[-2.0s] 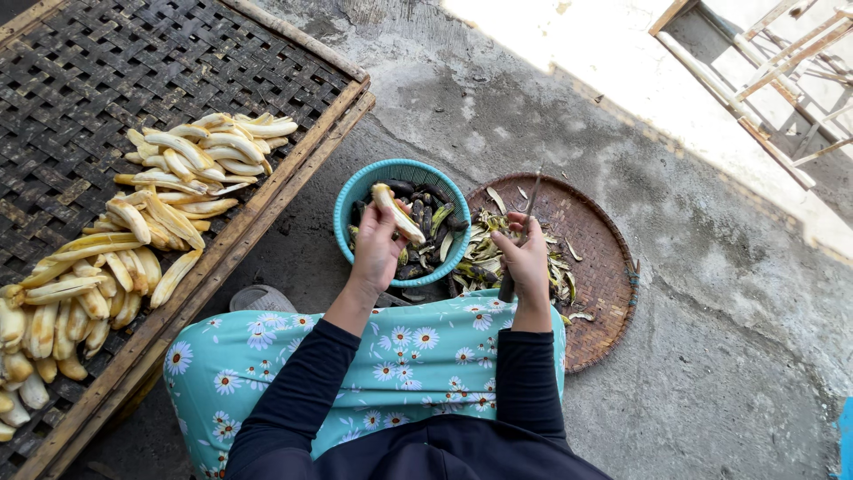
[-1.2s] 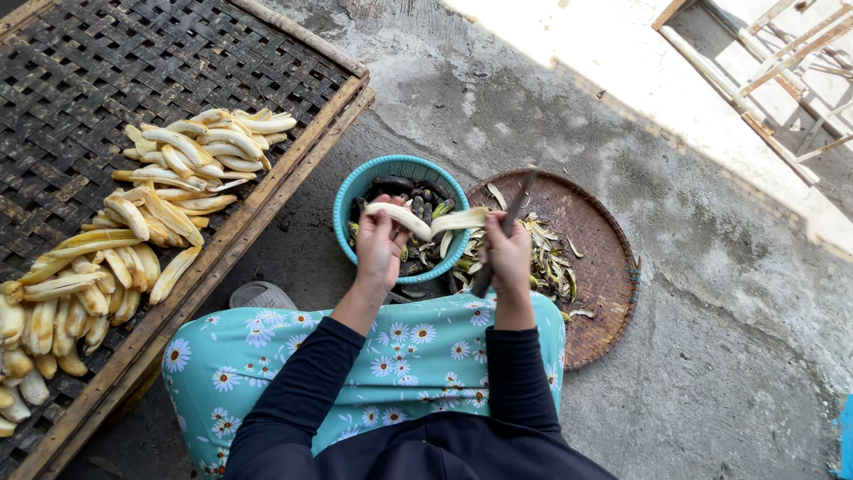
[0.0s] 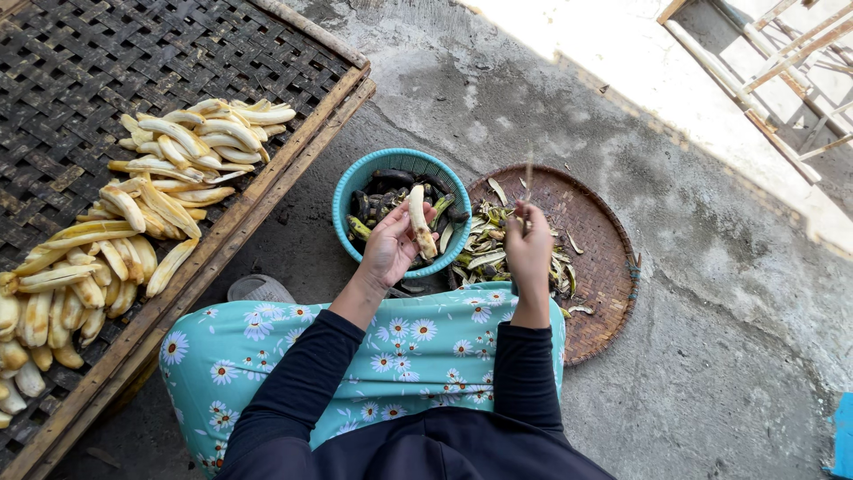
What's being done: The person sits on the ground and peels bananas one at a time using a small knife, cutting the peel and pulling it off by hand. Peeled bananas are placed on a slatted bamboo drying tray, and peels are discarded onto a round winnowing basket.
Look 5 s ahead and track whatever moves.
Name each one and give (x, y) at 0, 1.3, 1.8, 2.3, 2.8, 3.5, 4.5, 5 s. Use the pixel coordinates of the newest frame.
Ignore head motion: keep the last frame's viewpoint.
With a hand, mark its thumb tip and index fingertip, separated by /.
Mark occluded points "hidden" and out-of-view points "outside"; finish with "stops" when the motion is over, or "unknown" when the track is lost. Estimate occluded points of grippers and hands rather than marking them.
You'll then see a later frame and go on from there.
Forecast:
small knife: (524, 213) hidden (372, 255) (372, 253) (379, 238) (383, 210) (475, 195) (503, 215)
pale peeled banana: (420, 221) (367, 223) (360, 222) (361, 224) (379, 234) (394, 238) (228, 164) (155, 132)
left hand: (406, 214)/(420, 198) (347, 196)/(362, 187) (342, 196)/(356, 187) (339, 196)/(353, 190) (364, 203)/(375, 201) (377, 205)/(395, 200) (164, 77)/(104, 97) (477, 151)/(453, 144)
right hand: (506, 217)/(509, 205) (430, 248)/(430, 212) (394, 274)/(380, 238) (394, 273)/(380, 237) (402, 262)/(391, 225) (406, 244)/(401, 205) (472, 217)/(496, 178) (484, 214)/(486, 204)

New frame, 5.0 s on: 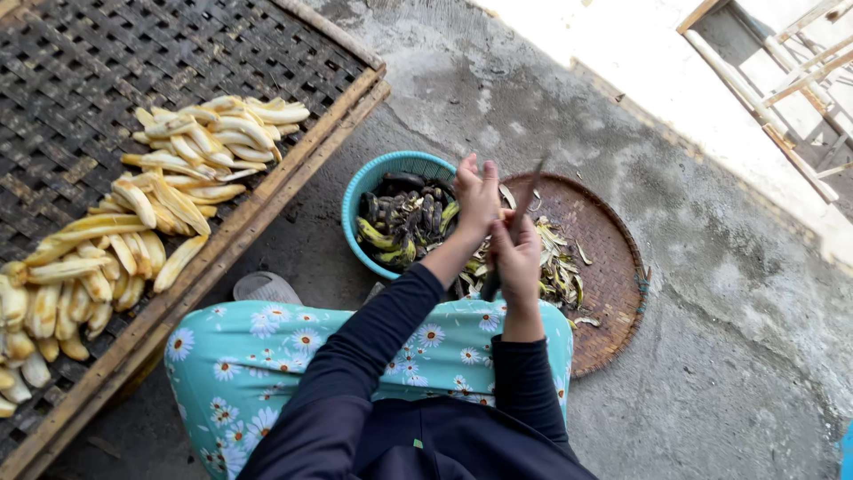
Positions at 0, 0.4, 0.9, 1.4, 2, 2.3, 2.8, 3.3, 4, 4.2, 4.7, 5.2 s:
small knife: (514, 224) (626, 253) (582, 244) (520, 241) (421, 236) (423, 241) (424, 234) (439, 245) (521, 222) (524, 231) (468, 225) (465, 226)
small green banana: hidden hidden hidden (423, 203) (417, 240) (419, 239) (423, 238) (427, 237) (449, 248) (436, 232) (433, 236) (430, 240)
left hand: (490, 158)/(466, 149) (452, 217)/(437, 212) (405, 239)/(390, 232) (419, 182)/(432, 193) (413, 222)/(424, 222) (423, 227)/(432, 230) (425, 233)/(432, 234) (427, 227)/(438, 229) (445, 266)/(454, 225) (433, 241)/(441, 214) (442, 242)/(433, 224) (425, 224)/(430, 212)
right hand: (495, 222)/(498, 212) (601, 246)/(638, 241) (571, 238)/(608, 226) (541, 224)/(565, 200) (429, 259)/(440, 223) (429, 258)/(448, 228) (429, 251)/(446, 228) (451, 232)/(445, 231) (528, 207)/(517, 220) (530, 214)/(539, 215) (445, 233)/(445, 230) (443, 232)/(443, 230)

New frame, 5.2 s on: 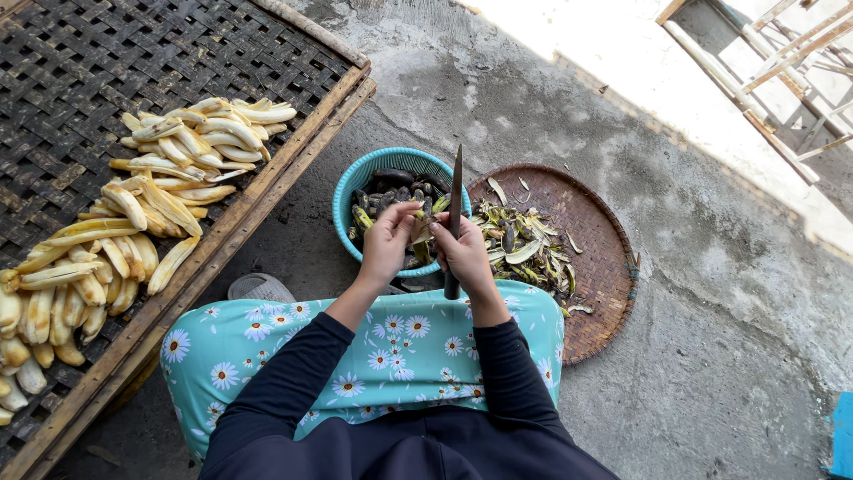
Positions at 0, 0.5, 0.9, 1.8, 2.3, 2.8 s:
small knife: (454, 217) (493, 222) (490, 230) (483, 249) (367, 245) (376, 242)
small green banana: (421, 233) (361, 203) (432, 213) (362, 207) (361, 225) (367, 223)
left hand: (416, 218)/(420, 206) (356, 191)/(351, 179) (427, 226)/(426, 209) (332, 183)/(338, 167) (326, 190)/(345, 188) (332, 191)/(353, 191)
right hand: (434, 224)/(433, 223) (472, 219)/(474, 215) (440, 228)/(450, 205) (485, 216)/(488, 196) (388, 267)/(379, 227) (391, 261)/(384, 222)

